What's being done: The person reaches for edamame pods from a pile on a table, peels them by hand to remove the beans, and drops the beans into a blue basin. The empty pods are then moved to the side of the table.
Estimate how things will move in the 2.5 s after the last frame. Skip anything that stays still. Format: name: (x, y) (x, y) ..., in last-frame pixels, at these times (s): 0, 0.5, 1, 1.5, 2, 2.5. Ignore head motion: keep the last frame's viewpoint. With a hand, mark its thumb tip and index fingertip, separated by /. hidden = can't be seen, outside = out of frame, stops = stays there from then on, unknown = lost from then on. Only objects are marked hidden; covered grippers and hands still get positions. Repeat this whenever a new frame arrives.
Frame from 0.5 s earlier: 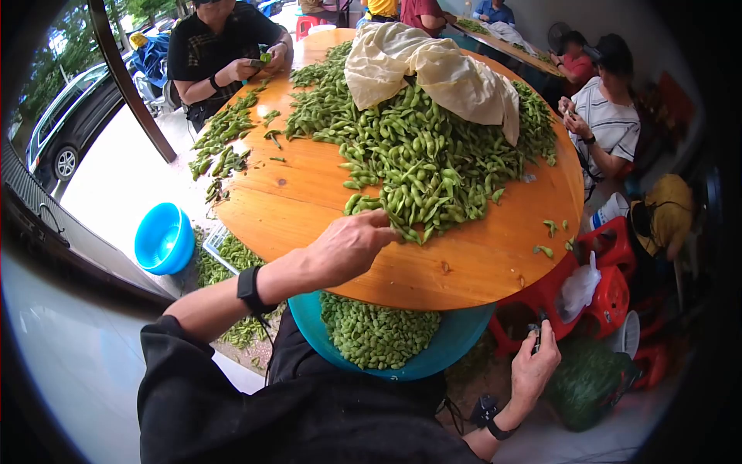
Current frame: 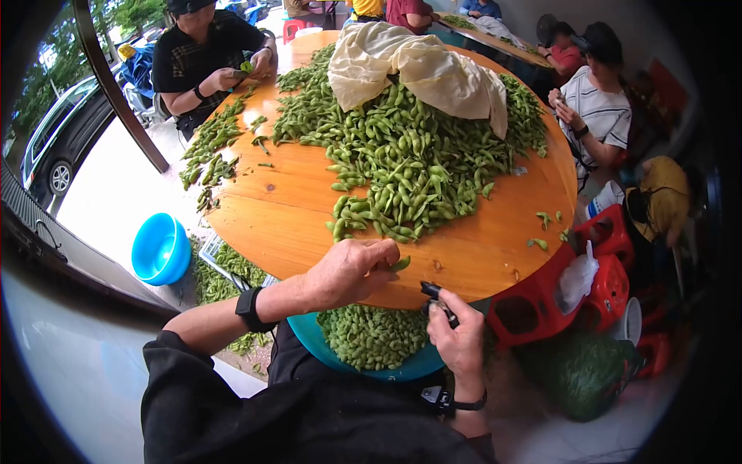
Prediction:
small black cutting tool: (437, 299) (411, 301) (410, 312) (409, 318) (401, 317) (405, 303)
green edamame pod: (400, 264) (397, 297) (398, 313) (397, 315) (393, 310) (389, 306)
left hand: (389, 277)/(389, 263) (389, 309)/(381, 305) (397, 318)/(399, 301) (398, 328)/(400, 298) (375, 320)/(388, 306) (382, 311)/(408, 295)
right hand: (434, 307)/(431, 294) (407, 307)/(399, 296) (404, 320)/(398, 310) (405, 322)/(407, 310) (392, 323)/(392, 313) (396, 316)/(400, 303)

